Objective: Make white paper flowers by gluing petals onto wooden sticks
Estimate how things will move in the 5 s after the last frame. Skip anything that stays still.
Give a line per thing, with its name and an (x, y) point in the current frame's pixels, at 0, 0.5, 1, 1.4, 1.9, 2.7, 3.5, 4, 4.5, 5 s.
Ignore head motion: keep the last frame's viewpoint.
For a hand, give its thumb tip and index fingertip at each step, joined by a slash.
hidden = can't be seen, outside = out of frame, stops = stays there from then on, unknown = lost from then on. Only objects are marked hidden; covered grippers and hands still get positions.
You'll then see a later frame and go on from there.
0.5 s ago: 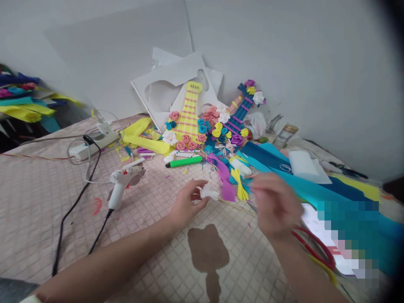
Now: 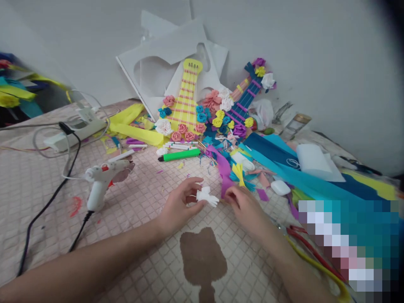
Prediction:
white paper petals: (207, 196) (210, 204) (213, 215) (211, 218) (211, 216) (211, 209) (213, 214) (213, 217) (214, 220) (209, 213)
thin wooden stick: hidden (238, 189) (229, 203) (225, 205) (225, 205) (216, 200) (213, 207) stops
left hand: (205, 203)/(203, 183) (208, 210)/(206, 186) (215, 227)/(215, 198) (214, 214)/(212, 203) (212, 217)/(213, 206) (209, 204)/(209, 204) (209, 208)/(215, 210) (208, 209)/(213, 208) (209, 214)/(215, 212) (209, 218)/(213, 207)
right hand: (227, 197)/(225, 201) (227, 194)/(225, 194) (216, 208)/(217, 211) (213, 210)/(213, 213) (213, 210)/(212, 209) (223, 203)/(222, 205) (219, 209)/(214, 209) (217, 209)/(215, 210) (214, 212)/(212, 217) (216, 210)/(216, 215)

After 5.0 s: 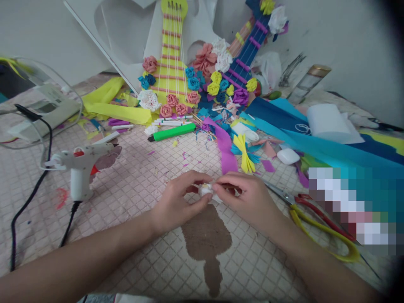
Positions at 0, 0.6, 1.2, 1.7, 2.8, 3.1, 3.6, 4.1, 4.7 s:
left hand: (209, 196)/(212, 184) (206, 189)/(210, 188) stops

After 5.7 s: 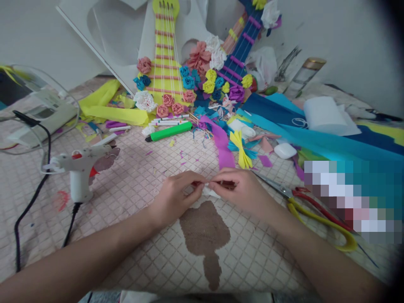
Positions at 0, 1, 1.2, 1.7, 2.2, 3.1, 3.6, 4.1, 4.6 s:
white paper petals: (210, 191) (212, 182) (211, 182) (213, 184) (212, 184) (208, 179) stops
white hot glue gun: (82, 164) (82, 164) (82, 164) (79, 168) (109, 186) (189, 232) (186, 228) stops
left hand: (201, 186)/(208, 185) (164, 219)/(187, 213) (121, 220)/(139, 209) (83, 180)/(70, 174) unknown
right hand: (212, 185)/(209, 191) (218, 177)/(215, 182) (218, 177)/(215, 182) (218, 178)/(215, 183) stops

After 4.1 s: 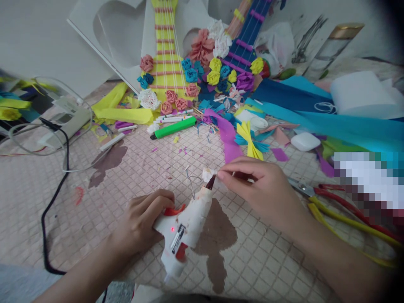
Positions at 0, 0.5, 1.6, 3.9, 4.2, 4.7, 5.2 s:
white paper petals: (208, 174) (209, 174) (209, 172) (215, 181) (216, 185) (214, 183) (211, 182)
white hot glue gun: (185, 226) (184, 226) (184, 225) (102, 163) stops

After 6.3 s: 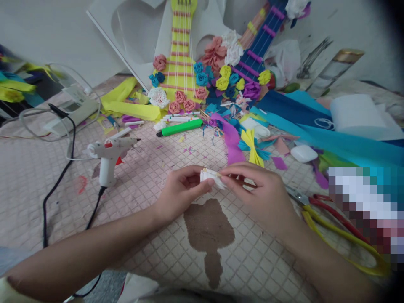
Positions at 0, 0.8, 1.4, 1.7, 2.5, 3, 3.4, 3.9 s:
left hand: (215, 182)/(213, 181) (211, 177)/(210, 177) (210, 175)/(208, 174) stops

